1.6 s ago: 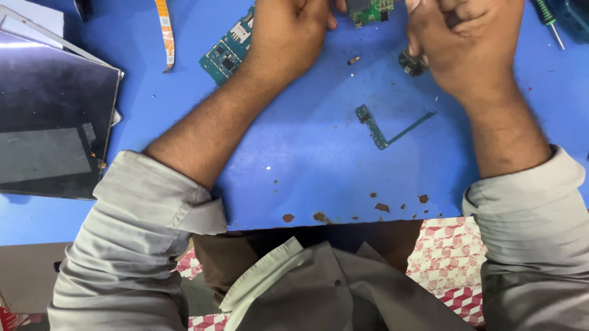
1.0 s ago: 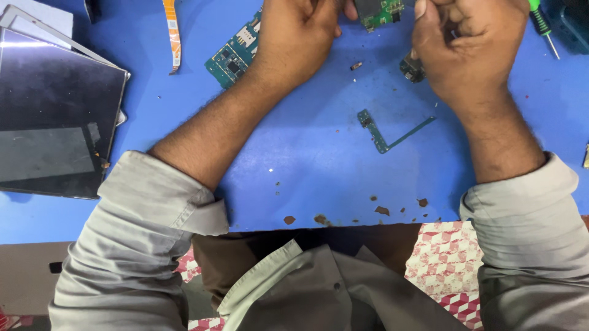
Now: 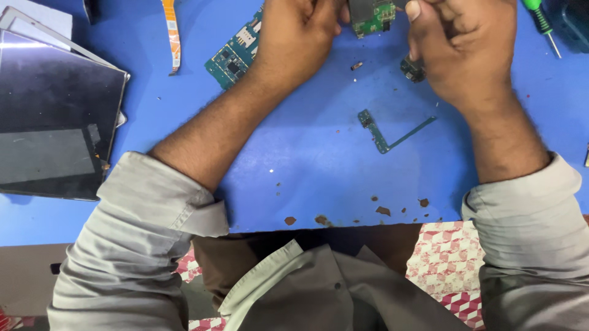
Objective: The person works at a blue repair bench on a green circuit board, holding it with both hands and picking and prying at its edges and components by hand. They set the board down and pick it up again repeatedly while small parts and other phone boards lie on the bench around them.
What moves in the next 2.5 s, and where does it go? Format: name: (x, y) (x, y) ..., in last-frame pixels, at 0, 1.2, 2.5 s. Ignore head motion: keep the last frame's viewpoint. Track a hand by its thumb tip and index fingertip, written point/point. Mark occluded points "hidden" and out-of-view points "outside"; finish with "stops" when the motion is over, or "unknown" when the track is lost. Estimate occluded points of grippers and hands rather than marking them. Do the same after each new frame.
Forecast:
green circuit board with metal shield: (372, 15) outside outside
left hand: outside/(343, 14) outside outside
right hand: (412, 2)/(409, 19) outside outside

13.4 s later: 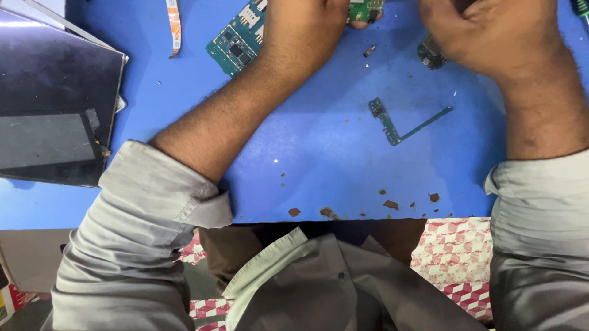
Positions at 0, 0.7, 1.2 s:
right hand: outside/(459, 22) outside/(452, 19) (423, 1)/(436, 13)

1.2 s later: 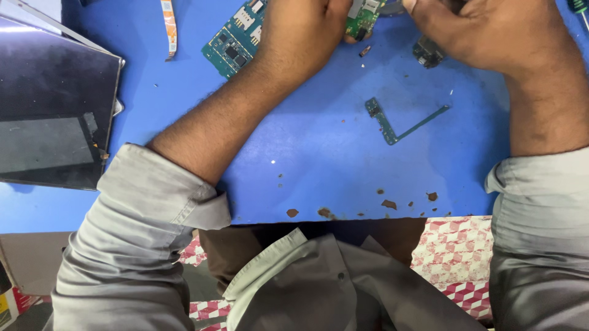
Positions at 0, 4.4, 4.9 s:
green circuit board with metal shield: (364, 16) (364, 4) (363, 1)
left hand: outside/(348, 6) outside outside
right hand: (414, 1)/(427, 13) outside/(432, 8) outside/(428, 3)

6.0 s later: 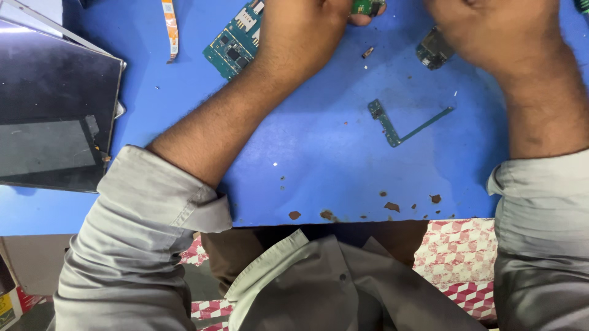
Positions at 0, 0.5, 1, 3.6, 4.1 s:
right hand: outside/(452, 16) outside/(444, 19) outside/(450, 18) outside/(446, 27) outside/(437, 20)

